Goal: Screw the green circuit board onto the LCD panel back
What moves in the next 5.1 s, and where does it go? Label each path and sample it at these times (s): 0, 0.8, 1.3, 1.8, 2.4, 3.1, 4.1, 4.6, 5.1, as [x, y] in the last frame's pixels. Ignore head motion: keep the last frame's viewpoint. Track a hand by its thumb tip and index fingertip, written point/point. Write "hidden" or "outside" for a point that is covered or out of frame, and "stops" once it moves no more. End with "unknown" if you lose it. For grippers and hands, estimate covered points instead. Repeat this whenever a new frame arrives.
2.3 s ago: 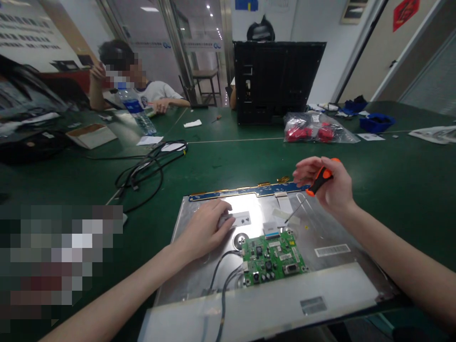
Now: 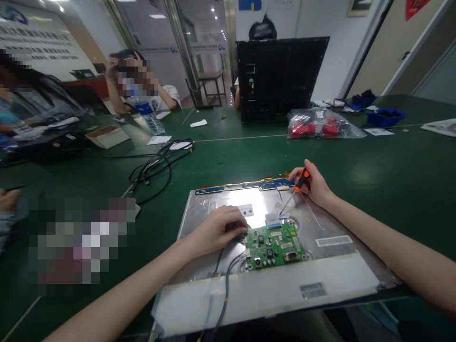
orange and black screwdriver: [298, 185] [306, 178] [272, 175] [274, 178] [269, 189] [266, 195] [259, 199] [257, 201] [253, 203]
right hand: [304, 157]/[292, 182] [315, 147]/[299, 171] [284, 156]/[271, 174] [267, 176]/[270, 179] [258, 198]/[275, 162] [255, 208]/[269, 160] [254, 212]/[262, 175] [254, 213]/[259, 179] [255, 217]/[259, 178]

